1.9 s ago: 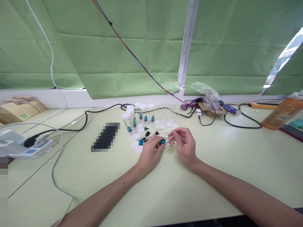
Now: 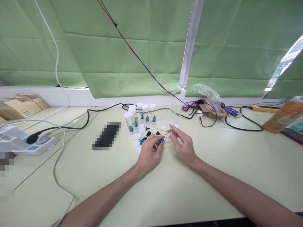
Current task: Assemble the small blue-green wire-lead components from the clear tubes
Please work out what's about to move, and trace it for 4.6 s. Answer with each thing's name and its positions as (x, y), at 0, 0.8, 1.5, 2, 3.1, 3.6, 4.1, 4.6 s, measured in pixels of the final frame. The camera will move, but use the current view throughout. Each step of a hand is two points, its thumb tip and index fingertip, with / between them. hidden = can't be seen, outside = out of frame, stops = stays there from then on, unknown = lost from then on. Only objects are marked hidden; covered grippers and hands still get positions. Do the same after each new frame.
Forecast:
blue-green wire-lead component: (161, 141) (151, 132) (157, 137) (159, 139) (161, 140) (160, 139) (157, 137) (157, 137)
left hand: (163, 142)/(166, 138) (156, 133)/(155, 131) (160, 139)/(160, 137) (162, 141)/(162, 137) (162, 142)/(163, 138) (162, 141)/(163, 138) (160, 138)/(159, 136) (161, 138)/(160, 137)
right hand: (171, 135)/(169, 125) (163, 136)/(160, 134) (163, 142)/(159, 142) (161, 142)/(159, 141) (161, 142)/(159, 141) (161, 142)/(160, 141) stops

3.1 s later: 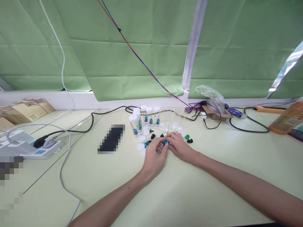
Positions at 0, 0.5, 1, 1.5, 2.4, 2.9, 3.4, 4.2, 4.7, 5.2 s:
right hand: (166, 145)/(164, 143) (166, 145)/(165, 143) (167, 144)/(166, 144) (166, 144)/(166, 145) (169, 139)/(168, 142) (169, 139)/(169, 140) (169, 139)/(168, 141) stops

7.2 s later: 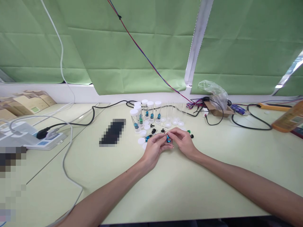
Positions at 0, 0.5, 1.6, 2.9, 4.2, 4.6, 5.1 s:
right hand: (169, 134)/(167, 135) (172, 131)/(170, 134) (169, 135)/(168, 135) (169, 136)/(168, 134) (172, 138)/(174, 138) stops

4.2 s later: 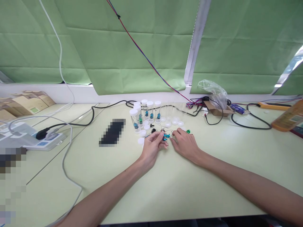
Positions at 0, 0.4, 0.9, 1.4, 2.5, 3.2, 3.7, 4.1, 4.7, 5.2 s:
right hand: (172, 138)/(174, 137) (173, 137)/(175, 138) (174, 138)/(175, 138) (174, 137)/(175, 139) (175, 138)/(173, 141) (175, 139)/(174, 144) (175, 139)/(174, 143) (175, 139)/(174, 143) (175, 137)/(174, 142) (176, 136)/(175, 139)

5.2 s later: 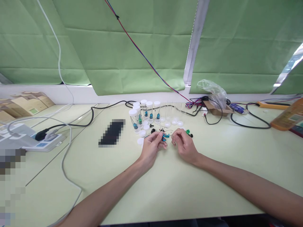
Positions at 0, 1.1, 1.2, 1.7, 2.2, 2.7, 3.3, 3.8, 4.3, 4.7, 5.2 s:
thin metal pin: (170, 134) (171, 134) (171, 134) (168, 134) (167, 136) (165, 139) (165, 139) (164, 136) (164, 134) stops
right hand: (175, 136)/(175, 140) (176, 134)/(175, 139) (176, 134)/(174, 139) (175, 136)/(169, 135) (174, 140)/(164, 138) (173, 142)/(165, 142) (172, 144)/(165, 143) (172, 144)/(166, 145) stops

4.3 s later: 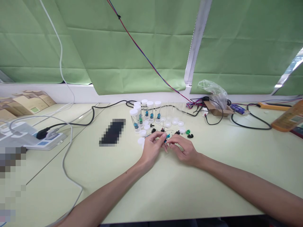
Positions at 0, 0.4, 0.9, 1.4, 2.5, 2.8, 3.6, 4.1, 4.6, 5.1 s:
thin metal pin: (164, 134) (165, 133) (166, 133) (166, 132) (167, 132) (167, 131) stops
left hand: (167, 134)/(168, 137) (168, 134)/(168, 137) (169, 135)/(168, 138) (169, 135)/(169, 138) (168, 135)/(169, 138) (168, 136)/(169, 136) (170, 140)/(171, 134) stops

